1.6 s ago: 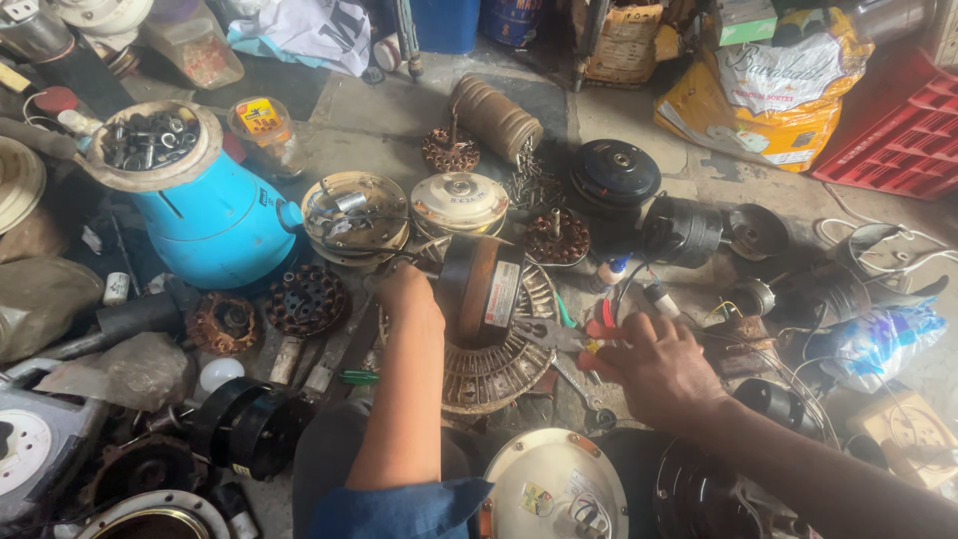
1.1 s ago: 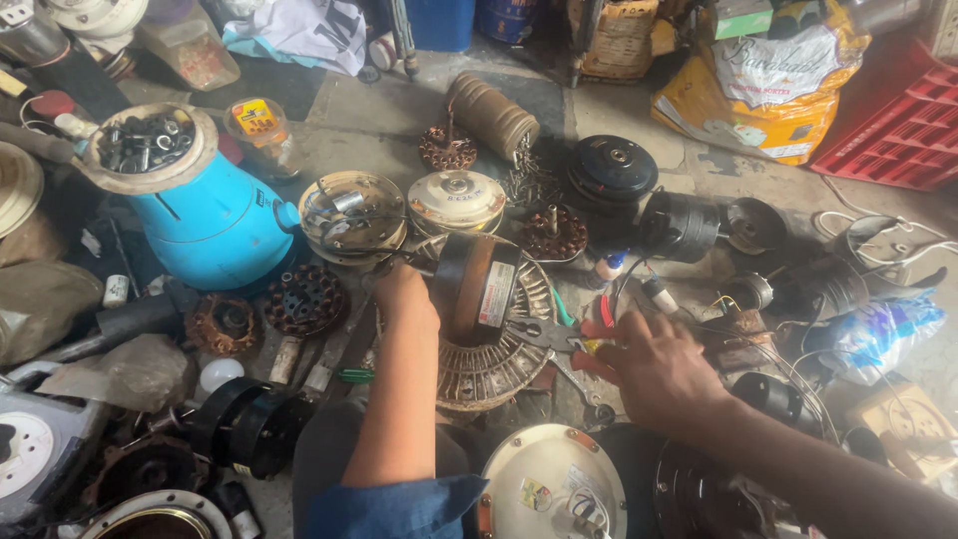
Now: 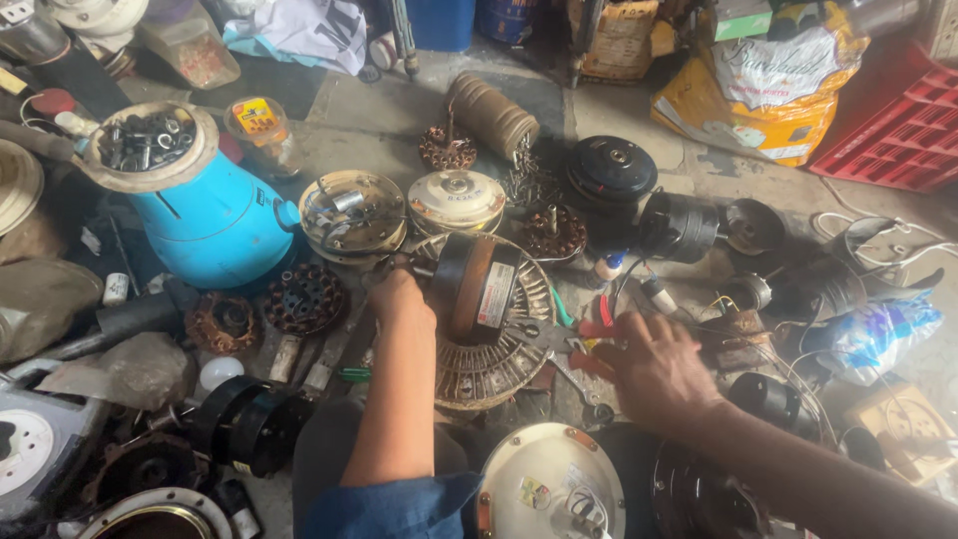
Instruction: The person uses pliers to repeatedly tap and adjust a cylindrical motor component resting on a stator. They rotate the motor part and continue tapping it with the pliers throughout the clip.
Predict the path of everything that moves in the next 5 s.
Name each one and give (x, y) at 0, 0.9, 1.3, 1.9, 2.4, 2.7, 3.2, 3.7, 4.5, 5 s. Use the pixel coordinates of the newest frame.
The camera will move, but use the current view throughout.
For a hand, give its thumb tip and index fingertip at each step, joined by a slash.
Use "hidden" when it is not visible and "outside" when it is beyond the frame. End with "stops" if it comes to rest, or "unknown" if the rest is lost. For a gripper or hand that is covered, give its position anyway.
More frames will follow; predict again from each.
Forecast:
red-handled pliers: (573, 343) (594, 337) (616, 304) (549, 300) (588, 321) (528, 380) (525, 384) (556, 371) (567, 368) (586, 293)
left hand: (401, 253)/(394, 256) (405, 258)/(394, 260) (401, 261)/(413, 255) (396, 255)/(400, 258) (397, 270)/(404, 261) (393, 267)/(399, 270) (398, 279)/(397, 272) (386, 271)/(401, 267) (392, 271)/(393, 261) (386, 276)/(393, 268)
right hand: (609, 378)/(591, 356) (623, 357)/(603, 341) (596, 301)/(593, 305) (548, 329)/(552, 319) (549, 345)/(552, 345) (506, 376)/(503, 382) (498, 389)/(493, 395) (525, 393)/(522, 399) (527, 379)/(533, 378) (559, 325)/(564, 320)

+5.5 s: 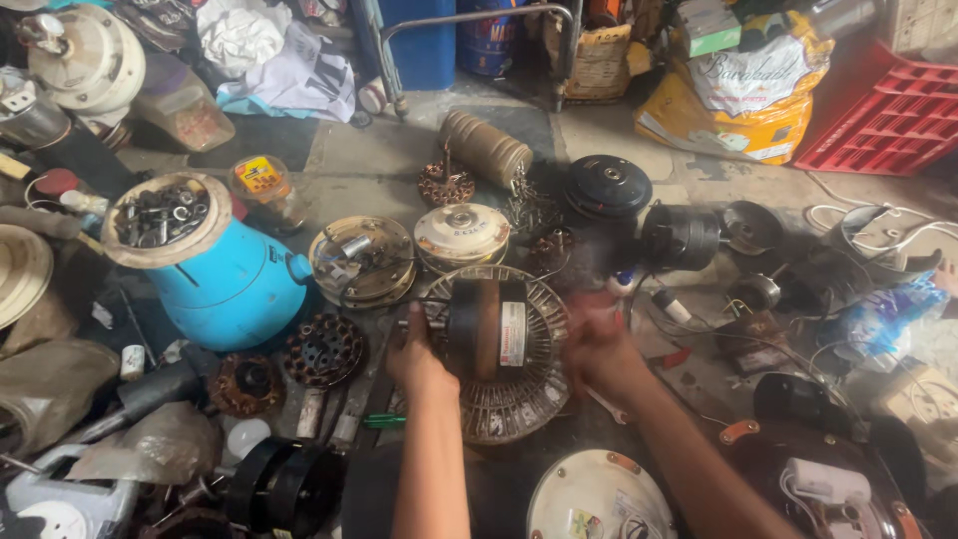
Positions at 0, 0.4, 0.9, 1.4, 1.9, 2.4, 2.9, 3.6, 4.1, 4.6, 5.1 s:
red-handled pliers: (594, 307) (604, 321) (621, 326) (627, 323) (661, 303) (613, 358) (596, 364) (602, 362) (596, 379) (600, 371) (638, 313)
left hand: (407, 309)/(408, 310) (402, 321)/(409, 306) (399, 312)/(412, 319) (413, 317)/(416, 314) (404, 312)/(412, 312) (407, 321)/(412, 308) (463, 352)/(432, 348) (532, 364)/(445, 333) (528, 370)/(443, 331) (530, 369)/(447, 335) (400, 304)/(406, 292)
right hand: (568, 352)/(571, 344) (581, 365)/(587, 354) (592, 370)/(597, 363) (596, 365)/(605, 353) (661, 356)/(664, 319) (644, 382)/(627, 337) (644, 395)/(605, 345) (644, 392)/(624, 356) (643, 414)/(604, 371) (622, 396)/(610, 353) (664, 362)/(645, 303)

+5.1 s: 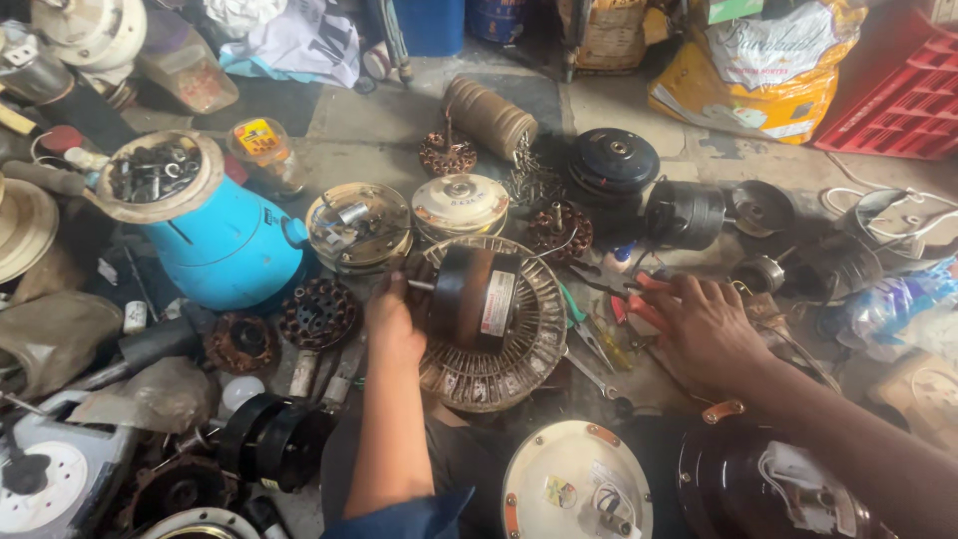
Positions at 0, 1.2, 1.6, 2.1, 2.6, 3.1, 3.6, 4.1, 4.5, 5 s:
red-handled pliers: (632, 295) (585, 284) (587, 293) (624, 277) (647, 272) (556, 239) (513, 239) stops
left hand: (396, 272)/(403, 260) (415, 265)/(434, 270) (415, 264)/(426, 269) (412, 283)/(418, 283) (409, 280)/(415, 279) (414, 288)/(421, 275) (412, 288)/(422, 282) (412, 286)/(416, 287) (406, 291)/(417, 281) (388, 280)/(401, 283)
right hand: (653, 346)/(639, 285) (611, 301)/(600, 276) (605, 313)/(601, 288) (656, 329)/(635, 272) (663, 332)/(657, 275) (545, 285)/(564, 255) (500, 277)/(514, 254) (501, 276)/(518, 247) (500, 276)/(519, 248) (498, 274)/(512, 245)

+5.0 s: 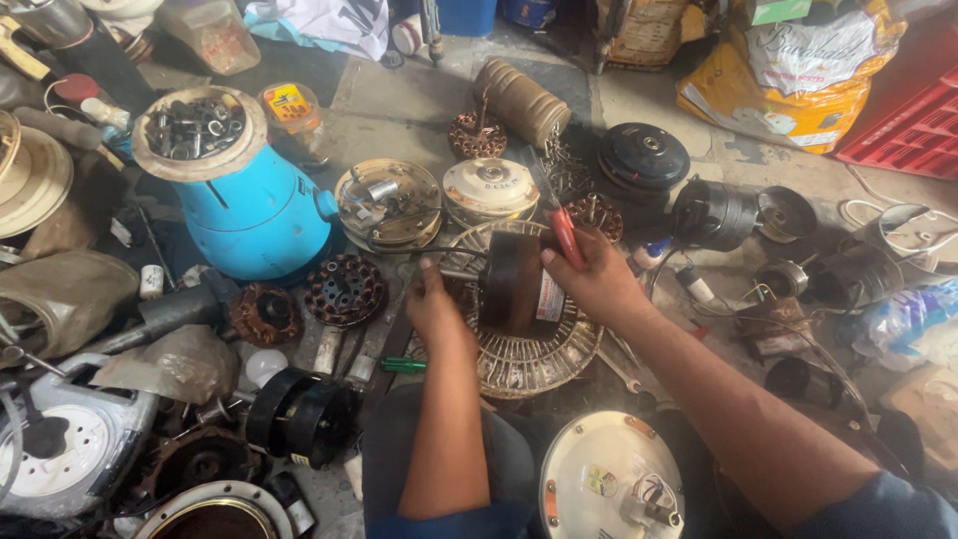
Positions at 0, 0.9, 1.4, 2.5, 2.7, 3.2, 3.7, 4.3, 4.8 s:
black and brown cylindrical motor with label: (522, 283) (523, 284) (522, 283) (520, 283) (526, 296) (551, 286) (525, 285) (507, 273) (511, 265)
red-handled pliers: (560, 223) (564, 224) (563, 223) (562, 224) (537, 225) (590, 245) (680, 290) (594, 303) (600, 299)
left hand: (424, 260)/(433, 264) (435, 257)/(442, 265) (437, 259)/(443, 264) (469, 268)/(449, 267) (510, 320)/(487, 337) (549, 333)/(518, 235) (521, 289)/(471, 250) (525, 292)/(449, 242) (537, 281)/(454, 241)
right hand: (545, 259)/(555, 230) (550, 254)/(569, 230) (548, 254)/(565, 231) (544, 265)/(566, 222) (536, 266)/(539, 225) (584, 274)/(604, 240) (622, 312)/(633, 283) (588, 326)/(603, 286) (581, 325)/(594, 296)

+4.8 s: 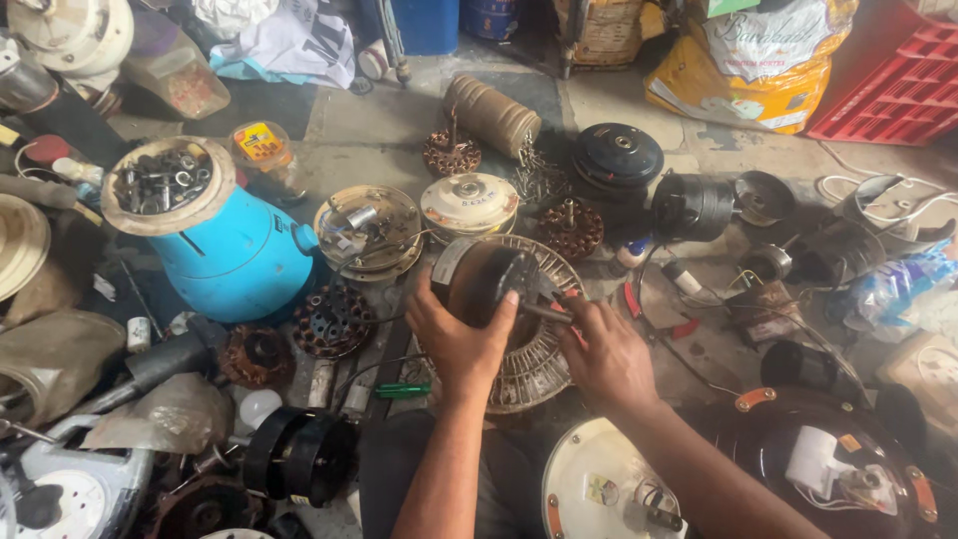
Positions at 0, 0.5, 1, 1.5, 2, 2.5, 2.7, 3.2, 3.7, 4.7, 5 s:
black and brown cylindrical motor with label: (485, 283) (500, 291) (479, 287) (437, 279) (450, 281) (441, 277) (440, 281) (450, 286) (455, 294) (460, 300) (462, 300)
red-handled pliers: (576, 307) (574, 315) (570, 331) (599, 328) (537, 341) (558, 323) (577, 327) (589, 324) (581, 325) stops
left hand: (513, 296)/(427, 265) (531, 306)/(451, 262) (461, 278)/(412, 263) (390, 292)/(373, 279) (393, 296)/(388, 285) (476, 288)/(384, 270) (477, 290)/(387, 275) (486, 311)/(396, 281) (489, 320)/(400, 284) (488, 336)/(409, 282) (488, 337)/(408, 284)
right hand: (561, 335)/(570, 304) (584, 305)/(567, 319) (558, 365)/(581, 297) (573, 359)/(585, 330) (536, 348)/(546, 320) (541, 339)/(560, 291) (533, 318)/(537, 288) (551, 294)/(547, 331) (532, 334)/(538, 318) (532, 349)/(529, 325) (529, 342)/(527, 327)

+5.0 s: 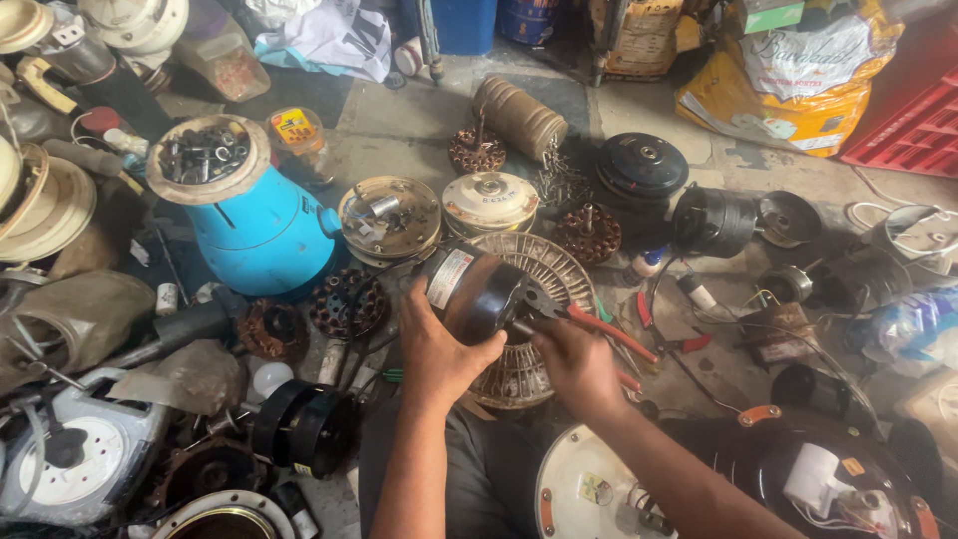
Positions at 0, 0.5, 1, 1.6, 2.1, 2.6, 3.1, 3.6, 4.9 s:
black and brown cylindrical motor with label: (474, 295) (473, 291) (481, 298) (478, 298) (479, 297) (510, 314) (509, 292) (503, 297) (480, 303)
red-handled pliers: (585, 328) (581, 327) (584, 329) (585, 326) (580, 329) (637, 349) (664, 315) (589, 281) (564, 295)
left hand: (498, 333)/(424, 275) (498, 333)/(423, 274) (504, 339)/(429, 272) (505, 335)/(425, 272) (504, 340)/(428, 275) (463, 333)/(504, 259) (446, 331)/(445, 312) (439, 333)/(441, 334) (417, 329)/(415, 303)
right hand: (538, 342)/(537, 327) (542, 354)/(550, 331) (553, 333)/(538, 363) (541, 353)/(537, 340) (542, 341)/(537, 334) (622, 335)/(624, 345) (651, 324)/(639, 301) (580, 290)/(567, 268) (562, 305)/(544, 287)

